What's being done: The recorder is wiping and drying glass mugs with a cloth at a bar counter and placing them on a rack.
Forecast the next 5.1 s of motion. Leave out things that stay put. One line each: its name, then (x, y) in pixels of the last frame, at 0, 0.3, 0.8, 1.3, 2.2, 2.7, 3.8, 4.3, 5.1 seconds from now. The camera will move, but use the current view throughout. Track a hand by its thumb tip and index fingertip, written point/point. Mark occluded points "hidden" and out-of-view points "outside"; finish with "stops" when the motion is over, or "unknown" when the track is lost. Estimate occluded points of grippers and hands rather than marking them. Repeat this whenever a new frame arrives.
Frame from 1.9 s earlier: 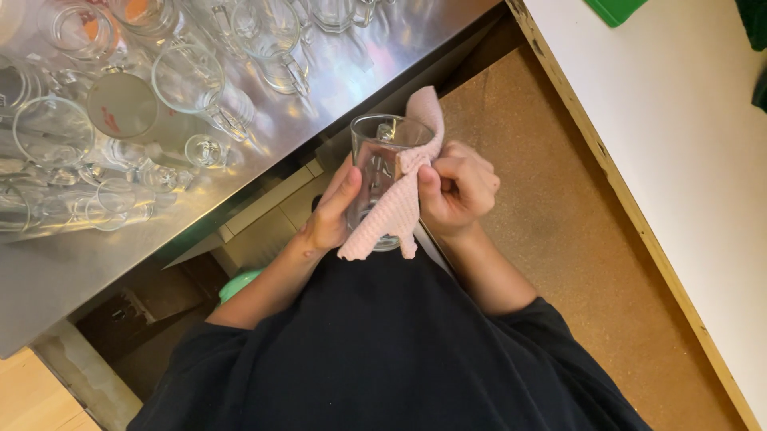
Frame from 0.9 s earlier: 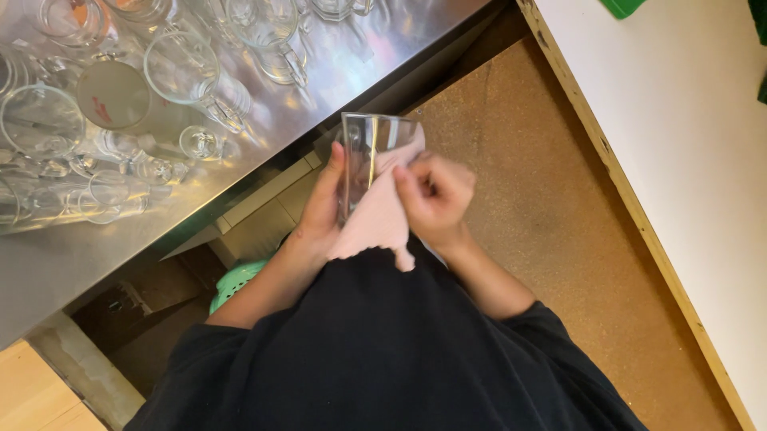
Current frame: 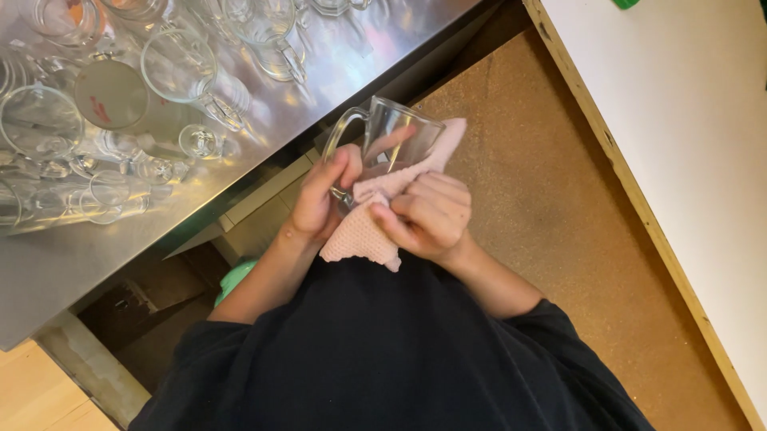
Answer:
clear glass mug with handle: (386, 156) (392, 169) (391, 160) (373, 154) (388, 160) (377, 167) (383, 165) (364, 157) (374, 157)
pink cloth: (378, 206) (400, 172) (381, 205) (373, 214) (378, 212) (387, 197) (377, 212) (376, 219) (369, 221)
left hand: (336, 143)/(346, 186) (347, 156)/(363, 153) (352, 148)/(390, 101) (296, 135)/(369, 99) (317, 146)/(397, 120) (321, 168)/(377, 119) (343, 134)/(392, 116) (325, 126)/(374, 102) (337, 129)/(368, 99)
right hand: (376, 200)/(397, 211) (426, 138)/(437, 161) (380, 189)/(399, 202) (387, 186)/(403, 202) (361, 213)/(393, 220) (412, 168)/(424, 180) (374, 194)/(395, 207) (386, 189)/(408, 201) (370, 194)/(393, 204)

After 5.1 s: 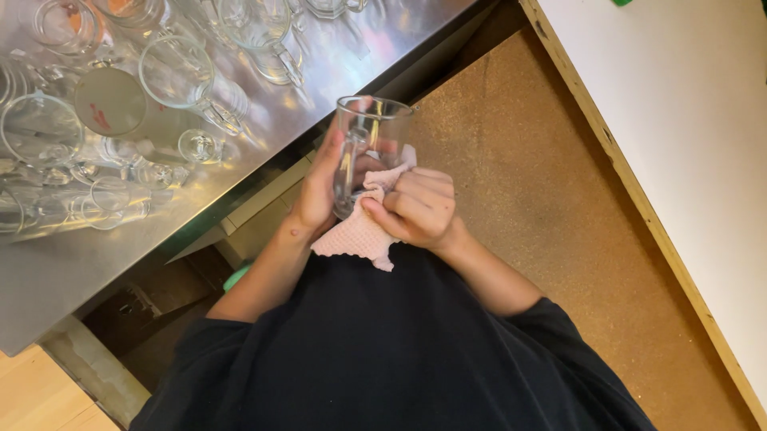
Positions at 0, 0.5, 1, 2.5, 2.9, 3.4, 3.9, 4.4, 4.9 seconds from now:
clear glass mug with handle: (370, 158) (360, 158) (374, 166) (372, 160) (388, 161) (363, 158) (381, 174) (390, 190) (376, 163)
pink cloth: (366, 221) (377, 206) (375, 192) (387, 188) (388, 199) (378, 219) (404, 195) (412, 194) (429, 205)
left hand: (332, 131)/(363, 99) (320, 127)/(367, 102) (340, 133)/(369, 106) (326, 136)/(386, 126) (351, 141)/(397, 137) (324, 136)/(375, 127) (342, 152)/(383, 142) (354, 162)/(408, 156) (339, 145)/(380, 128)
right hand: (366, 195)/(390, 204) (390, 169)/(407, 187) (378, 146)/(400, 162) (399, 146)/(417, 164) (390, 181)/(413, 191) (389, 188)/(406, 196) (432, 154)/(434, 165) (449, 167)/(451, 174) (384, 191)/(419, 175)

